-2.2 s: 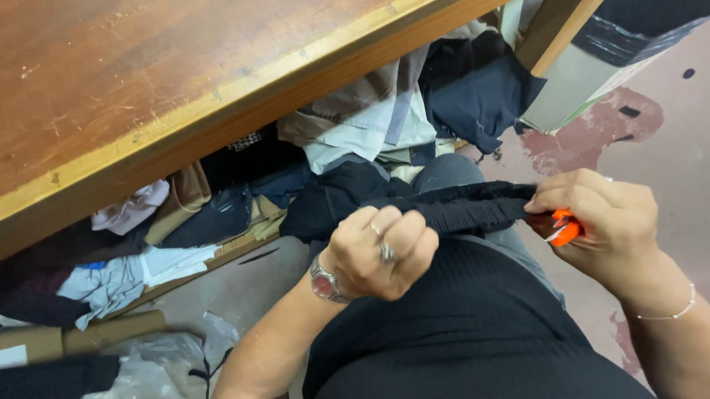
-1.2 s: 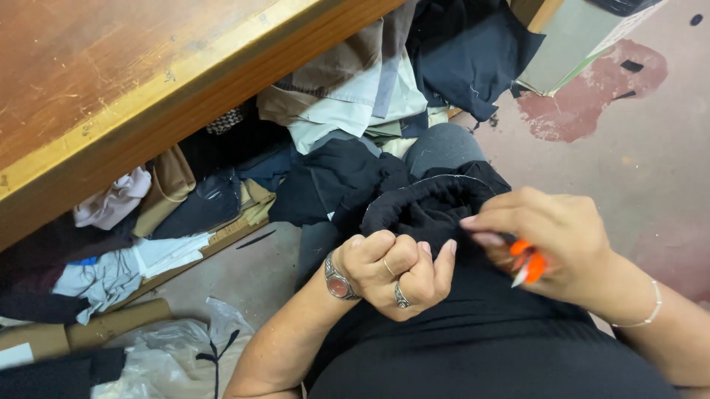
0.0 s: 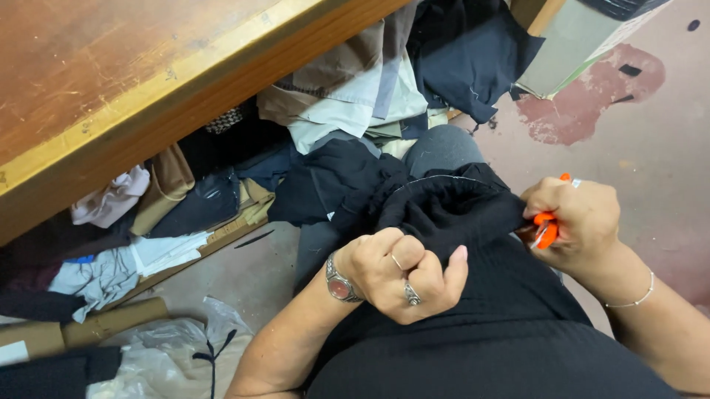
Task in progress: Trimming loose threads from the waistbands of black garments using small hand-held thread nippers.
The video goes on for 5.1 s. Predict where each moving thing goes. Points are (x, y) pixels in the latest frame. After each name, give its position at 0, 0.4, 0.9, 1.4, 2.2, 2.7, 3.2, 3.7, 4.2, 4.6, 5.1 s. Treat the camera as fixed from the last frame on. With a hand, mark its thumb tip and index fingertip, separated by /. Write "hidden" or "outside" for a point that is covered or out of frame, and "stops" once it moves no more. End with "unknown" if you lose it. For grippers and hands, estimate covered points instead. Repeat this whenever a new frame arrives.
orange thread nippers: (546, 229) (509, 228) (507, 222) (503, 241) (501, 238) (502, 239) (498, 238) (494, 238) (588, 170) (506, 255) (559, 161)
black garment with elastic waistband: (438, 207) (426, 206) (427, 205) (429, 204) (430, 203) (430, 203) (429, 203) (429, 204) (428, 205) (430, 204) (450, 189)
left hand: (452, 259)/(463, 258) (460, 250)/(462, 257) (467, 245)/(453, 263) (462, 247)/(465, 251) (465, 253)/(469, 252) (464, 247)/(462, 252) (466, 248)/(464, 251) (464, 254)/(466, 256) (460, 258)/(459, 267) (449, 250)/(449, 246) (453, 234)/(444, 239)
right hand: (531, 210)/(532, 213) (482, 249)/(495, 208) (498, 233)/(505, 198) (493, 254)/(500, 218) (491, 251)/(496, 214) (491, 253)/(497, 217) (489, 250)/(495, 216) (486, 251)/(493, 216) (616, 144)/(569, 138) (466, 247)/(466, 228) (513, 163)/(514, 160)

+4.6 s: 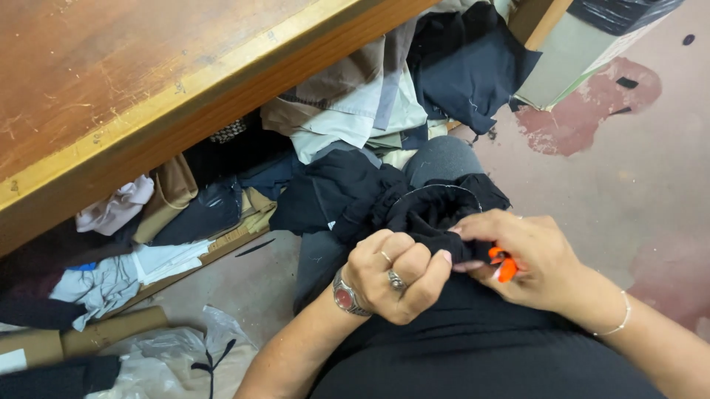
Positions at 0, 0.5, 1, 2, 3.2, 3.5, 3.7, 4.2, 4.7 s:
orange thread nippers: (503, 264) (552, 172) (525, 190) (529, 198) (496, 242) (494, 241) (494, 241) (494, 241) (534, 238)
black garment with elastic waistband: (427, 213) (447, 199) (439, 179) (441, 185) (446, 178) stops
left hand: (445, 258)/(445, 254) (449, 242)/(441, 247) (462, 203)/(456, 165) (465, 215)/(465, 220) (460, 211)/(462, 210) (462, 211)/(464, 210) (464, 214)/(466, 212) (463, 220)/(468, 215) (457, 216)/(458, 213)
right hand: (464, 256)/(463, 236) (507, 173)/(509, 171) (481, 190)/(475, 194) (488, 203)/(486, 202) (484, 255)/(483, 229) (482, 253)/(483, 226) (480, 253)/(485, 226) (480, 251)/(485, 232) (488, 232)/(491, 209)

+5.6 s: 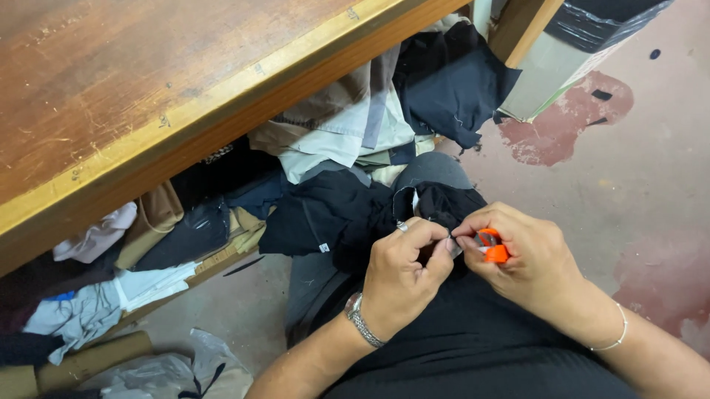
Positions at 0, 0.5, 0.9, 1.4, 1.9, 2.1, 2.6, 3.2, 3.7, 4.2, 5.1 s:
orange thread nippers: (491, 246) (508, 234) (488, 261) (488, 261) (485, 257) (485, 256) (541, 255) (471, 228) (488, 241) (491, 243) (476, 256)
right hand: (464, 238)/(465, 235) (475, 243)/(475, 224) (480, 272)/(476, 250) (479, 269)/(475, 250) (478, 263)/(477, 253) (477, 260)/(478, 254) (482, 269)/(499, 221) (438, 228)/(454, 222) (458, 231)/(458, 235) (495, 253)/(485, 235) (464, 267)/(469, 244)

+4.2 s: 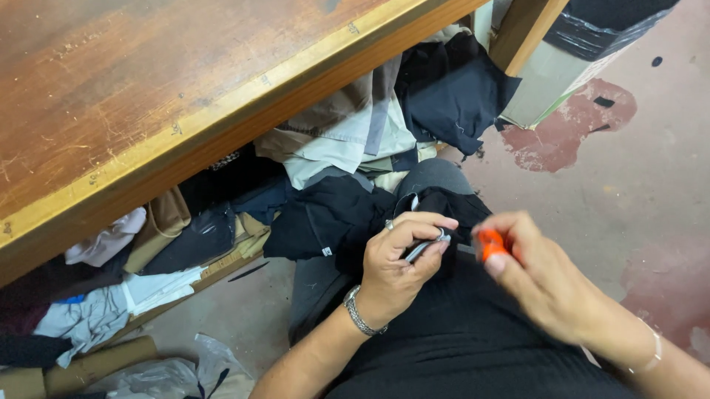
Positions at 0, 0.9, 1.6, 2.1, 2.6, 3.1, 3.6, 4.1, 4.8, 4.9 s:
orange thread nippers: (489, 246) (476, 259) (475, 251) (473, 255) (471, 268) (491, 244) (435, 254) (402, 302) (527, 223) (518, 231)
black garment with elastic waistband: (428, 208) (428, 211) (428, 211) (428, 211) (428, 213) (412, 236) (366, 252) (355, 298) (420, 245) (424, 248)
left hand: (444, 241)/(439, 240) (449, 247)/(444, 244) (449, 247)/(450, 244) (445, 248)/(442, 246) (440, 242)/(437, 243) (438, 294)/(442, 271) (404, 312)/(413, 307) (348, 328)/(333, 289) (401, 249)/(391, 268) (411, 255)/(417, 255)
right hand: (494, 256)/(484, 239) (463, 270)/(469, 247) (467, 257)/(470, 247) (466, 262)/(468, 249) (467, 279)/(463, 257) (452, 267)/(428, 207) (402, 283)/(394, 280) (375, 342)/(373, 330) (476, 233)/(483, 233) (469, 239)/(475, 240)

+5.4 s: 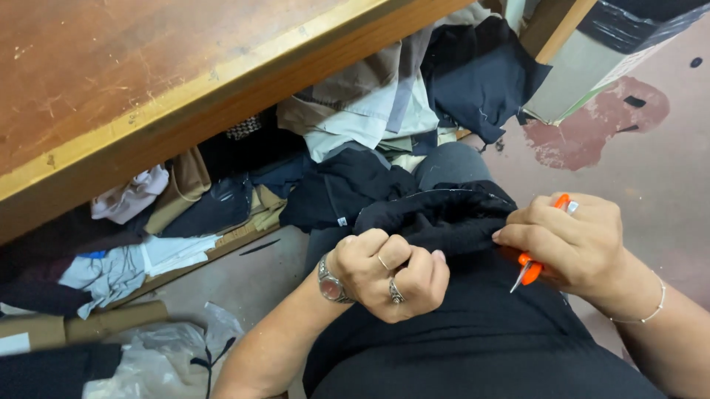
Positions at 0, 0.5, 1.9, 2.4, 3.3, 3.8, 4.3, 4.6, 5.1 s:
orange thread nippers: (532, 262) (520, 276) (512, 239) (506, 253) (516, 252) (507, 273) (501, 229) (504, 228) (499, 241)
black garment with elastic waistband: (433, 218) (423, 223) (432, 210) (435, 208) (434, 208) (439, 208) stops
left hand: (431, 264)/(437, 262) (437, 278)/(447, 269) (458, 224)/(442, 262) (453, 222)/(429, 257) (452, 225)/(439, 260) (459, 232)/(443, 269) (453, 221)/(470, 194) (447, 221)/(440, 196) (452, 221)/(444, 237)
right hand: (515, 242)/(503, 233) (485, 264)/(485, 254) (473, 235)/(477, 215) (481, 223)/(471, 231) (472, 228)/(482, 238) (471, 254)/(475, 253) (468, 234)/(472, 232) (463, 229)/(476, 243) (462, 241)/(480, 249)

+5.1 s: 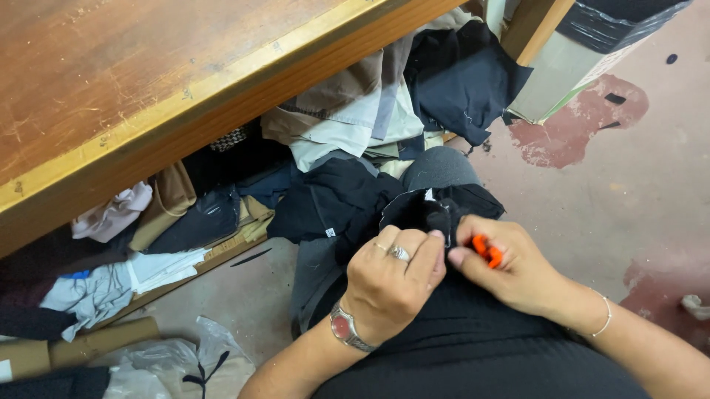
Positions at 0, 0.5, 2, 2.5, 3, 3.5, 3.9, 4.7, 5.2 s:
orange thread nippers: (487, 250) (472, 275) (555, 252) (517, 282) (467, 301) (487, 258) (488, 201) (464, 255) (496, 282)
black garment with elastic waistband: (427, 218) (427, 226) (435, 225) (404, 242) (402, 237) (406, 233) (411, 227) (397, 231) (414, 232)
left hand: (437, 236)/(430, 251) (420, 227)/(426, 253) (396, 250)/(394, 266) (425, 280)/(430, 276) (431, 279)/(416, 288) (425, 298)/(436, 285) (403, 268)/(406, 269) (385, 272)/(398, 265) (428, 267)/(431, 263)
right hand: (450, 252)/(468, 259) (433, 276)/(445, 280) (511, 223)/(524, 228) (470, 273)/(467, 261) (450, 269)/(434, 256) (451, 261)/(444, 259) (492, 196)/(496, 196) (442, 248)/(433, 235) (488, 253)/(483, 257)

